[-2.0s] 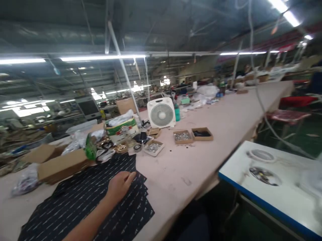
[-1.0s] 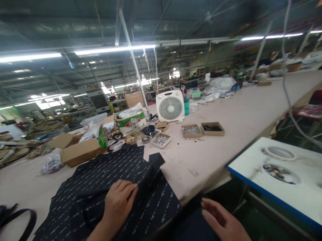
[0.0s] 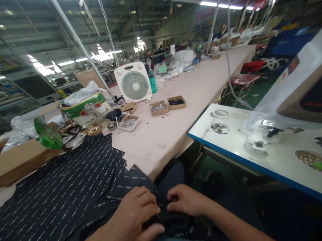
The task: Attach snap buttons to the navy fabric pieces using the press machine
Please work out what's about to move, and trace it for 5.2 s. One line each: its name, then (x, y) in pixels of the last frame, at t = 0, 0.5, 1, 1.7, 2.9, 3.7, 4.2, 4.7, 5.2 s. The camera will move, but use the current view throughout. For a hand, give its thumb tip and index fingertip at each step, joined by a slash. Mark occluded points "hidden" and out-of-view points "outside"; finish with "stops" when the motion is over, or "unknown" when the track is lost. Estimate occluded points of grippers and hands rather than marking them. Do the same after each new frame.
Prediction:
navy printed fabric piece: (143, 208) (165, 208) (175, 201) (179, 202) (173, 192) hidden hidden (190, 170) (196, 200)
left hand: (161, 223)/(161, 211) (169, 196)/(177, 166) (178, 165)/(176, 168) (166, 179)/(171, 182) (173, 180)/(175, 174) unknown
right hand: (170, 209)/(169, 208) (176, 176)/(173, 175) (175, 179)/(178, 175) (181, 177)/(180, 177) (178, 167)/(178, 169) (162, 132)/(161, 132) (149, 122)/(149, 123) (159, 129)/(160, 130) (198, 199)/(200, 197)

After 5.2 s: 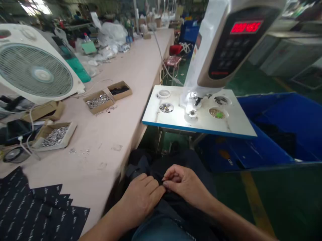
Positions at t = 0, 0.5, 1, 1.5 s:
navy printed fabric piece: (164, 187) (162, 202) (160, 210) (166, 210)
left hand: (158, 195)/(163, 193) (158, 215)/(164, 207) (155, 208)/(160, 202) (151, 204)/(154, 205)
right hand: (165, 185)/(166, 181) (170, 197)/(167, 191) (169, 198)/(160, 198) outside/(156, 194)

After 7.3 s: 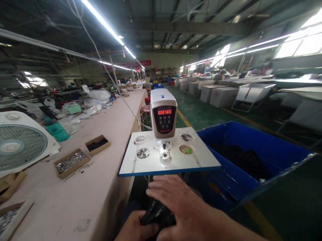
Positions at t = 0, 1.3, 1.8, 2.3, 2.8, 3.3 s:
navy printed fabric piece: (158, 216) (163, 189) (163, 183) (166, 181) (164, 181) (164, 181)
right hand: (161, 226)/(151, 187) (168, 154)/(168, 155) (169, 158)/(168, 157) (167, 151)/(166, 151) stops

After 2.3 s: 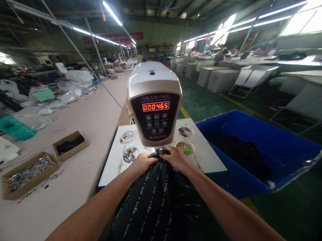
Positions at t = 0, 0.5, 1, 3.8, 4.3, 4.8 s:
right hand: (161, 155)/(159, 154) (159, 152)/(158, 153) (161, 151)/(160, 151) (198, 220)/(193, 215) unknown

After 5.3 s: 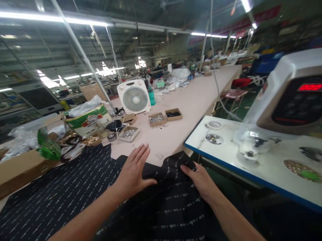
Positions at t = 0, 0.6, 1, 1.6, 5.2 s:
navy printed fabric piece: (164, 197) (180, 195) (169, 205) (163, 205) hidden
left hand: (153, 181)/(150, 152) (166, 173)/(167, 176) (176, 170)/(177, 171) (168, 187)/(167, 187) unknown
right hand: (182, 165)/(178, 164) (211, 169)/(211, 163) (178, 176)/(179, 174) (178, 177)/(180, 181) unknown

